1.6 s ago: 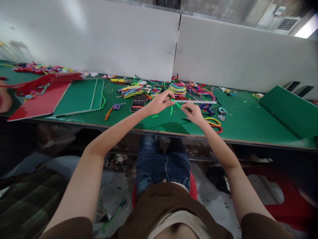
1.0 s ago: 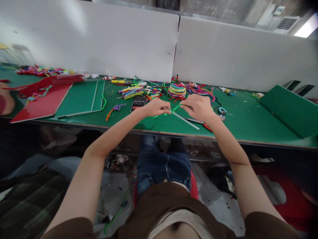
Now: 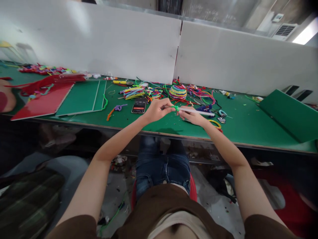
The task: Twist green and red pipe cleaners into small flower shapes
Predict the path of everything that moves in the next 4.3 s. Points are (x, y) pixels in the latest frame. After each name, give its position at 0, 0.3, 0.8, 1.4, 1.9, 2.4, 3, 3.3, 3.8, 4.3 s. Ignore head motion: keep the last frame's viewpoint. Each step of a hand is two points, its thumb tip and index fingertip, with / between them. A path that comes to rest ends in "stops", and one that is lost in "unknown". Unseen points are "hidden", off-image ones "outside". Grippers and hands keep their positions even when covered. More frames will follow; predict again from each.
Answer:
green pipe cleaner: (176, 108) (176, 109) (177, 108) (178, 108) (179, 116) (178, 117) stops
thin metal ruler: (196, 112) (191, 110) (194, 105) (194, 103) (195, 107) (194, 111) (190, 114) (190, 114) (190, 114) (189, 116)
left hand: (175, 109)/(171, 109) (174, 111)/(171, 112) (176, 109)/(172, 110) (178, 112)/(174, 113) (178, 116)/(175, 119) (178, 119)/(176, 119) (173, 117)/(174, 115) (175, 117)/(175, 113) (174, 116)/(177, 114) (175, 118)/(178, 116)
right hand: (179, 111)/(178, 116) (180, 111)/(180, 112) (176, 117)/(174, 122) (182, 109)/(181, 106) (182, 113)/(176, 112) (179, 118)/(176, 118) (175, 116)/(176, 118) (177, 116)/(176, 117) (178, 115)/(178, 116) (179, 112)/(180, 118)

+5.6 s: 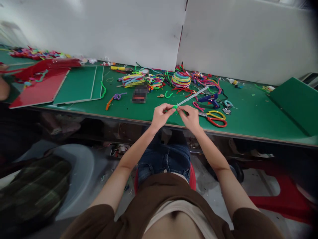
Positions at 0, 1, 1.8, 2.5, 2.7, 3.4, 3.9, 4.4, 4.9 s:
green pipe cleaner: (175, 107) (172, 110) (174, 110) (174, 107) (175, 110) (174, 105) (175, 104) (176, 107) (176, 115)
thin metal ruler: (191, 97) (179, 93) (185, 95) (173, 94) (176, 103) (177, 87) (167, 94) (176, 91) (177, 114)
left hand: (176, 109)/(174, 108) (176, 112)/(171, 110) (175, 111)/(173, 111) (175, 107)/(173, 109) (177, 108)/(174, 110) (175, 108)/(173, 106) (173, 105)/(172, 104) (177, 109)/(175, 108) (179, 114)/(175, 116)
right hand: (177, 110)/(174, 111) (175, 114)/(175, 113) (175, 111)/(175, 113) (178, 108)/(175, 109) (177, 111)/(177, 114) (181, 108)/(178, 107) (177, 106)/(178, 107) (177, 111)/(177, 109) (180, 118)/(179, 121)

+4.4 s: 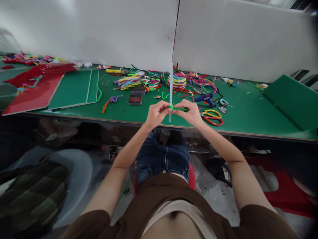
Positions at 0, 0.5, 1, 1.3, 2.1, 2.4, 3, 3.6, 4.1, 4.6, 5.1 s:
green pipe cleaner: (171, 107) (173, 115) (173, 114) (173, 121) (172, 122) (171, 115) (168, 116) (169, 115) (170, 116) (170, 115) (174, 117)
thin metal ruler: (171, 92) (173, 114) (175, 109) (173, 114) (181, 102) stops
left hand: (173, 109)/(171, 108) (175, 114)/(172, 117) (176, 114)/(174, 115) (178, 120)/(176, 122) (165, 117)/(169, 113) (163, 111)/(162, 110) (164, 117)/(167, 114) (164, 116)/(166, 114) (168, 118)/(170, 116) (171, 118)/(171, 116) (173, 121)/(173, 116)
right hand: (173, 111)/(173, 109) (177, 118)/(175, 120) (181, 100)/(177, 105) (171, 109)/(171, 112) (183, 101)/(182, 95) (175, 124)/(173, 117) (174, 117)/(172, 116) (176, 117)/(172, 117) (175, 117)/(172, 117) (178, 118)/(170, 115) (178, 119)/(173, 118)

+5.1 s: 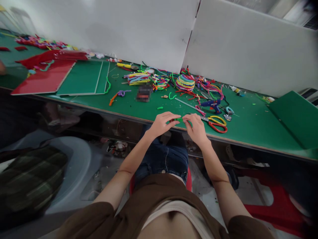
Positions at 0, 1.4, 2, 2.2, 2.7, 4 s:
right hand: (185, 121)/(180, 119) (185, 122)/(181, 122) (186, 120)/(182, 121) (186, 121)/(186, 116) (187, 123)/(185, 119) (187, 119)/(189, 118)

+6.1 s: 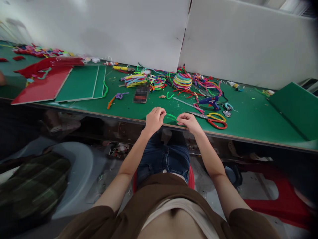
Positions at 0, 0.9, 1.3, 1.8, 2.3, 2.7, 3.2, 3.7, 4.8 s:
green pipe cleaner: (171, 117) (176, 120) (176, 120) (171, 124) (175, 120) (170, 120) (175, 113) (179, 112) (178, 112)
left hand: (164, 113)/(165, 114) (174, 122)/(178, 118) (172, 120)/(173, 120) (175, 118)/(175, 121) (173, 119)/(173, 119) (169, 123)/(170, 120) (169, 117)/(174, 113) (175, 114)/(176, 113) (177, 112)/(176, 111)
right hand: (176, 120)/(178, 119) (177, 117)/(177, 116) (176, 118)/(177, 117) (175, 119)/(176, 116) (175, 117)/(174, 114) (171, 119)/(170, 117) (179, 109)/(178, 107) (176, 113)/(178, 109) (177, 112)/(176, 113)

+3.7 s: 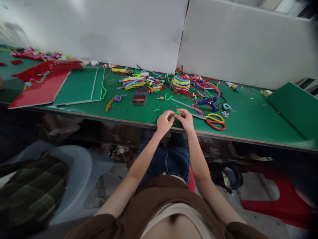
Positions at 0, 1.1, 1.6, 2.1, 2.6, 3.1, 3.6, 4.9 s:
green pipe cleaner: (177, 114) (177, 113) (174, 118) (175, 114) (171, 114) stops
right hand: (174, 115)/(177, 111) (176, 114)/(175, 115) (173, 118)/(172, 118) stops

